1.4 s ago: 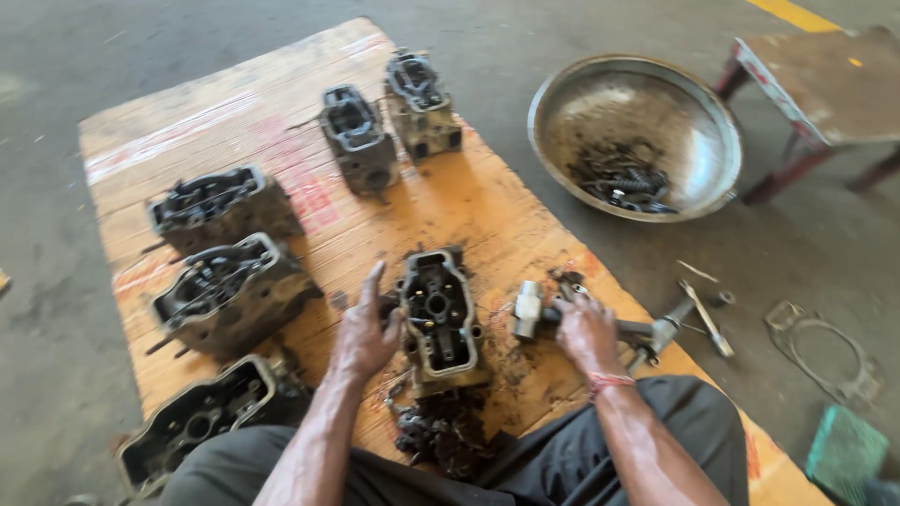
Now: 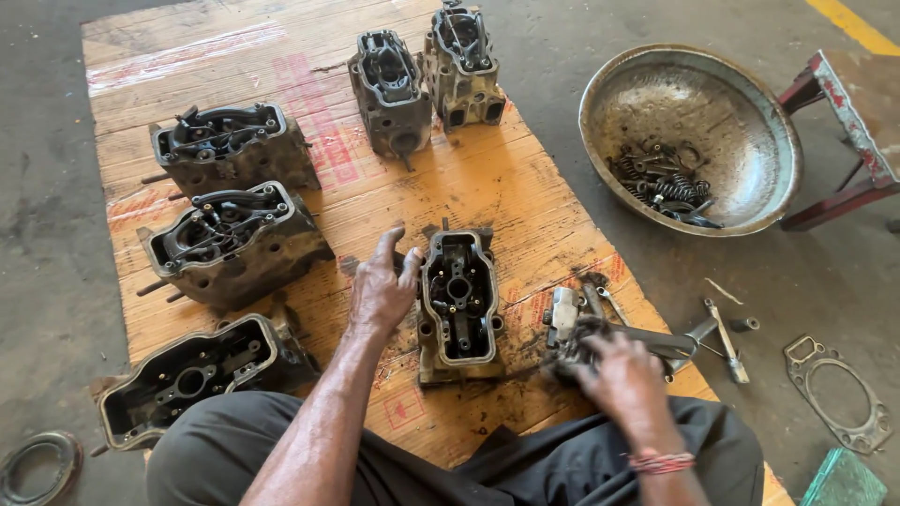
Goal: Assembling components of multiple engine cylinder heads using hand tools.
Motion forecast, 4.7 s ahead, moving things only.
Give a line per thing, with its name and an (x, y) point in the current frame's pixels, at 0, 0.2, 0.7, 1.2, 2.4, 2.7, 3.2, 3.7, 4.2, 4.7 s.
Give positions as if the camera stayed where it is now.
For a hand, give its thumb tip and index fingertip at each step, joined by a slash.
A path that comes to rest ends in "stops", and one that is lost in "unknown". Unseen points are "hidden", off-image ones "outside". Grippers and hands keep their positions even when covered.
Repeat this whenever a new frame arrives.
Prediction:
grimy metal cylinder head: (458, 305) (458, 305) (459, 305) (458, 307) (475, 326) (492, 326) (502, 323) (515, 307) (509, 315) (505, 313)
dark oily rag: (584, 351) (577, 373) stops
left hand: (416, 251)/(400, 226) (412, 242)/(398, 225) (423, 213)/(433, 216) (440, 213)/(432, 214) (480, 214)/(439, 188) (515, 229)/(483, 191) (428, 329)/(420, 319) (453, 348)/(423, 322) (453, 363)/(428, 324) (462, 358)/(436, 312)
right hand: (582, 363)/(591, 333) (520, 372)/(534, 333) (507, 371)/(524, 330) (488, 366)/(527, 319) (580, 327)/(594, 298) (596, 324)/(602, 301) (544, 318)/(552, 294) (565, 307)/(568, 289) (556, 306)/(549, 305) (549, 303)/(541, 299)

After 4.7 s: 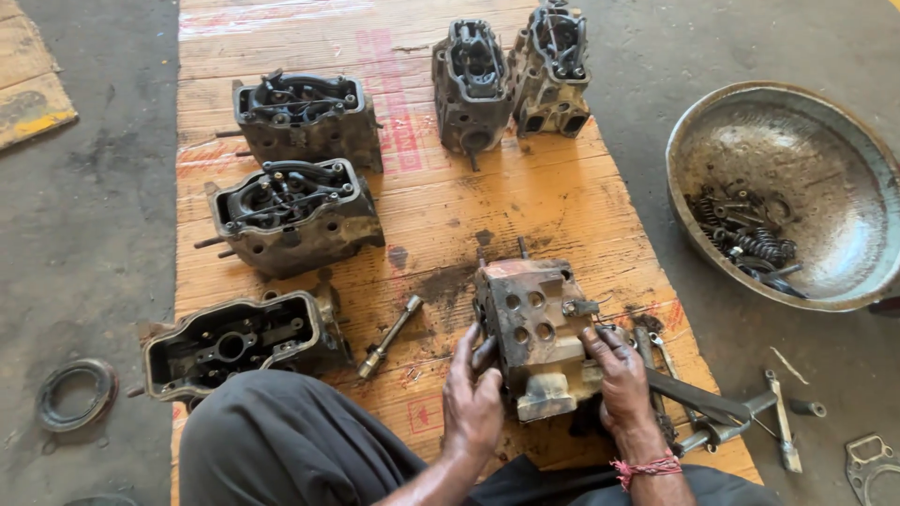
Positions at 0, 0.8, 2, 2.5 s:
left hand: (489, 377)/(470, 322) (480, 386)/(446, 325) (481, 335)/(486, 334) (500, 410)/(464, 347)
right hand: (589, 338)/(581, 329) (596, 333)/(580, 329) (607, 331)/(581, 325) (610, 327)/(593, 316)

